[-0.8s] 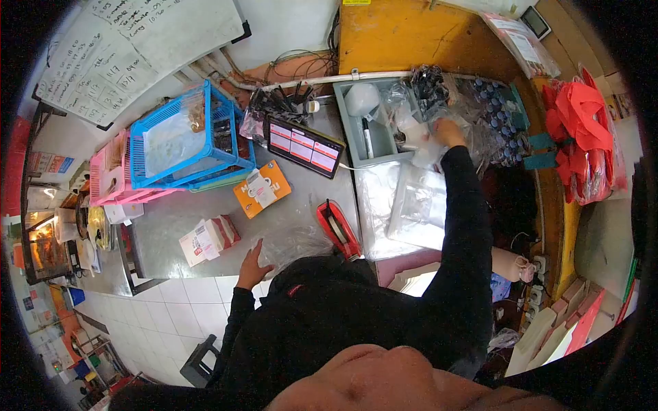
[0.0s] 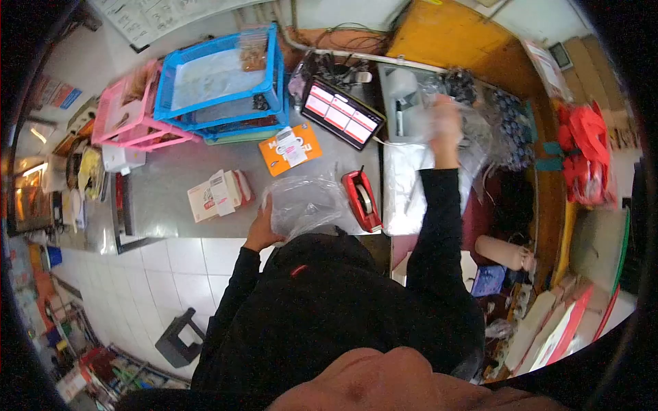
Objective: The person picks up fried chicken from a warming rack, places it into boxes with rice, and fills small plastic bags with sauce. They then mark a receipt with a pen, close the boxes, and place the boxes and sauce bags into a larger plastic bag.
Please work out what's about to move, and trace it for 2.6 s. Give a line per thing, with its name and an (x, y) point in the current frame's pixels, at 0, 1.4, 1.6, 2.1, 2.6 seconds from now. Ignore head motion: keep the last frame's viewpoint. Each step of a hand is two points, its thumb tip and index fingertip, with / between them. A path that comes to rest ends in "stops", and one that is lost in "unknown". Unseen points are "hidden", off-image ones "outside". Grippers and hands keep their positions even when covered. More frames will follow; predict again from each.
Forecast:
large clear plastic bag: (305, 206) (297, 194) (295, 207) (285, 209) (261, 235)
white food box with receipt: (213, 196) (213, 196) (213, 196) (211, 196) (187, 170)
small clear plastic packet: (438, 115) (298, 189) hidden hidden hidden
left hand: (284, 238)/(268, 193) (278, 228)/(256, 184) (268, 244)/(251, 202) (277, 246)/(262, 214) (261, 261)/(239, 220)
right hand: (441, 100)/(436, 96) (292, 201)/(296, 196) (311, 204)/(312, 201) (220, 211)/(192, 191) (212, 212)/(184, 190)

